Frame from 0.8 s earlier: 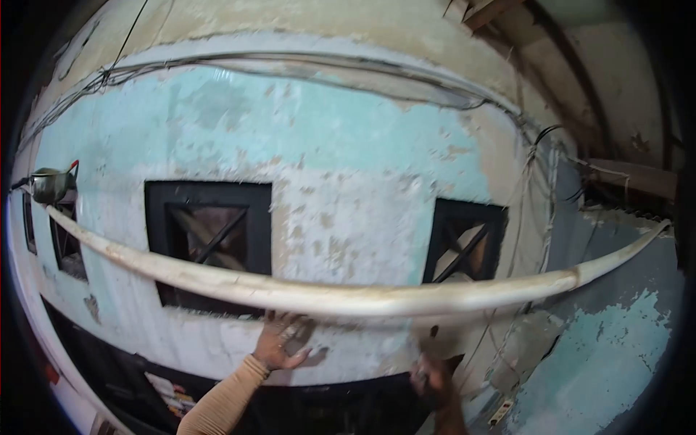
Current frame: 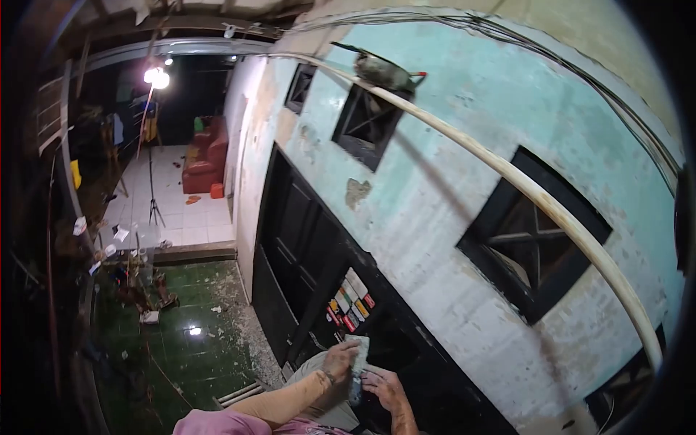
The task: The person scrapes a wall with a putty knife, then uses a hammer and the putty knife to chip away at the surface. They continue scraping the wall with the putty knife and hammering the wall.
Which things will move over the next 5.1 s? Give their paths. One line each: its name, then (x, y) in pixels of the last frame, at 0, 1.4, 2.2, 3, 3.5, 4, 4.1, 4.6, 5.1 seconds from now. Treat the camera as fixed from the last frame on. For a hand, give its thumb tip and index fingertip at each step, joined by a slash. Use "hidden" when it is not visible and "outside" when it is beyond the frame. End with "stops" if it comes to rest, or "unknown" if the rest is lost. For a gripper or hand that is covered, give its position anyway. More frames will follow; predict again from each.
putty knife with dark handle: (357, 361) (321, 345) hidden (473, 388) (519, 293) (508, 308) (503, 313) (512, 312) outside
left hand: (355, 351)/(360, 345) (318, 332)/(325, 334) (479, 338)/(493, 347) (471, 384)/(475, 391) (522, 309)/(515, 312) (501, 318)/(514, 310) (496, 320)/(508, 313) (513, 347)/(527, 338) outside
right hand: (371, 376)/(364, 369) (421, 361)/(423, 348) (457, 373)/(474, 368) (440, 409)/(472, 412) outside outside unknown

